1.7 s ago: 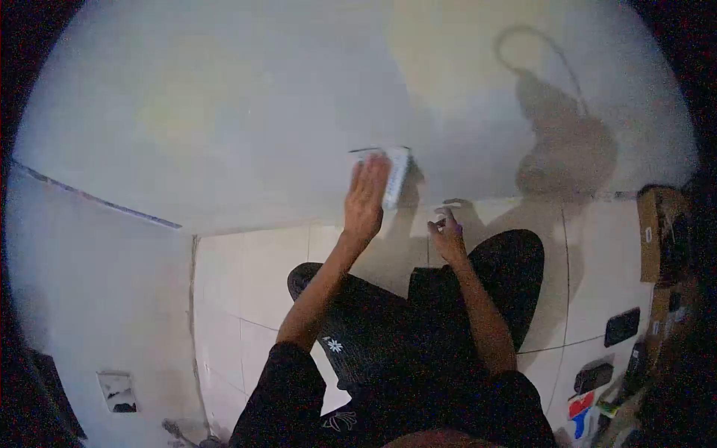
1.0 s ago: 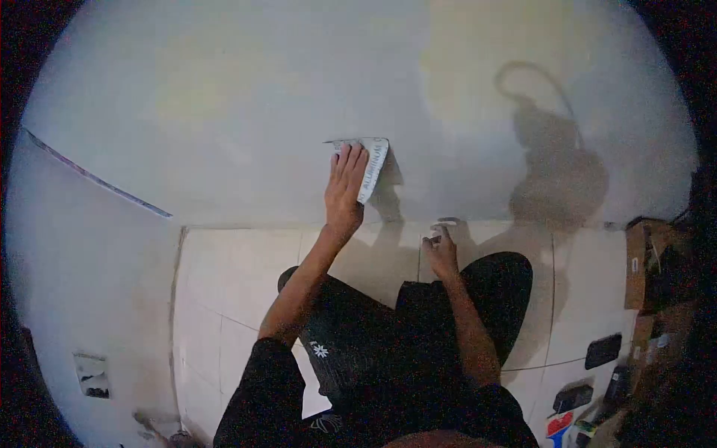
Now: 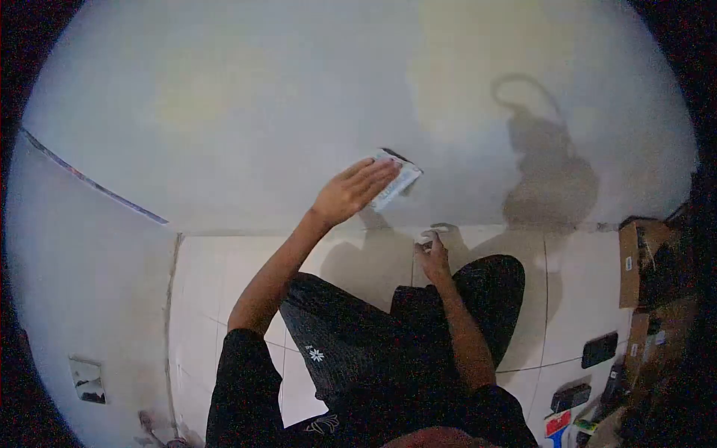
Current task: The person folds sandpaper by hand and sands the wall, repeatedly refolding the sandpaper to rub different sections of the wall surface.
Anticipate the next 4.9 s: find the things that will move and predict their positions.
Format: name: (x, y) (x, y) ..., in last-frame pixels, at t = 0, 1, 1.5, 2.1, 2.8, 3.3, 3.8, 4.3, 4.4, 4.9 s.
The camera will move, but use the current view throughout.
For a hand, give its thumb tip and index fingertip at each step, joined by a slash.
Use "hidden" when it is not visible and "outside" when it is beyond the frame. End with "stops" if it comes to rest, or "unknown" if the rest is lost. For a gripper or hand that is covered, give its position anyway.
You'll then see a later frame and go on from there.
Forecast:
folded maroon sandpaper with white printed backing: (390, 178) (345, 172) (365, 178) (359, 174) (379, 187) (379, 243) (392, 245) (392, 244) (387, 243) (393, 243)
left hand: (375, 187)/(392, 167) (349, 185)/(360, 160) (352, 186)/(365, 161) (363, 190)/(378, 168) (366, 192)/(381, 170) (373, 236)/(378, 234) (381, 239)/(385, 234) (378, 233)/(379, 232) (372, 229)/(374, 231) (380, 226)/(382, 228)
right hand: (415, 241)/(424, 230) (415, 242)/(424, 230) (416, 242)/(425, 230) (415, 242)/(424, 232) (416, 244)/(424, 233) (413, 236)/(421, 230) (410, 235)/(413, 230) (402, 239)/(412, 230) (401, 238)/(409, 229) (410, 229)/(418, 224)

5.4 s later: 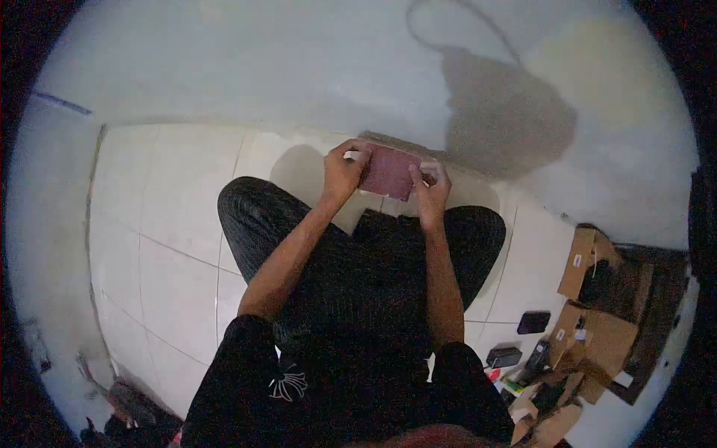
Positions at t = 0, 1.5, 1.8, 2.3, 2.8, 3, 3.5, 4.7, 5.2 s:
folded maroon sandpaper with white printed backing: (389, 172) (390, 172) (392, 170) (395, 170) (394, 170) (393, 170) (393, 167) (446, 165) (492, 75)
left hand: (367, 151)/(367, 150) (370, 144)/(369, 141) (374, 147)/(373, 141) (378, 152)/(378, 137) (379, 154)/(379, 137) (378, 152)/(377, 136) (377, 148)/(373, 134) (406, 149)/(403, 138) (405, 153)/(404, 141)
right hand: (412, 163)/(420, 164) (413, 166)/(421, 164) (413, 164)/(422, 163) (416, 165)/(424, 164) (416, 165)/(424, 163) (416, 164)/(424, 164) (412, 164)/(420, 162) (448, 172)/(450, 164) (490, 82)/(506, 58)

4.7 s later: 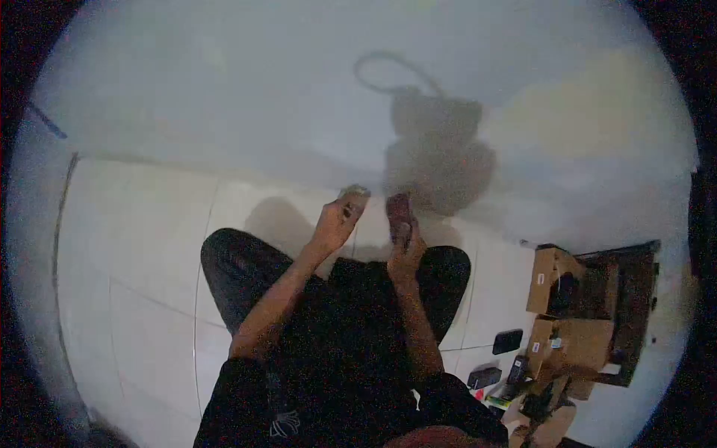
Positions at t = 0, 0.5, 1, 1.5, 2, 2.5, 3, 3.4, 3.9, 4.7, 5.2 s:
folded maroon sandpaper with white printed backing: (400, 216) (437, 135) (432, 127) (445, 156) (465, 134) (492, 110) (477, 127) (462, 151) (491, 106) (460, 145) (503, 122)
right hand: (402, 223)/(404, 214) (435, 142)/(450, 117) (417, 144)/(417, 116) (436, 162)/(445, 137) (440, 138)/(459, 111) (463, 116)/(481, 86) (452, 128)/(469, 103) (441, 151)/(455, 126) (466, 107)/(482, 80) (437, 151)/(456, 130) (473, 131)/(497, 103)

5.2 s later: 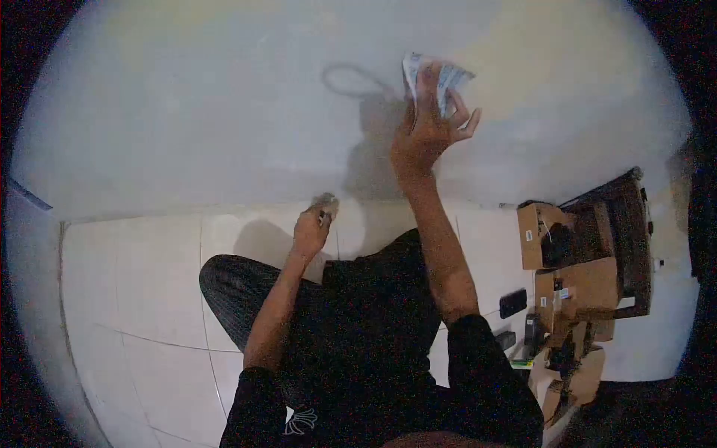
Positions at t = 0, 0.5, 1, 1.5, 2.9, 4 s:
folded maroon sandpaper with white printed backing: (434, 85) (429, 99) (409, 135) (414, 119) (423, 106) (432, 87)
right hand: (410, 102)/(423, 70) (405, 105)/(421, 78) (390, 140)/(402, 117) (394, 130)/(408, 103) (403, 120)/(416, 93) (401, 98)/(424, 69)

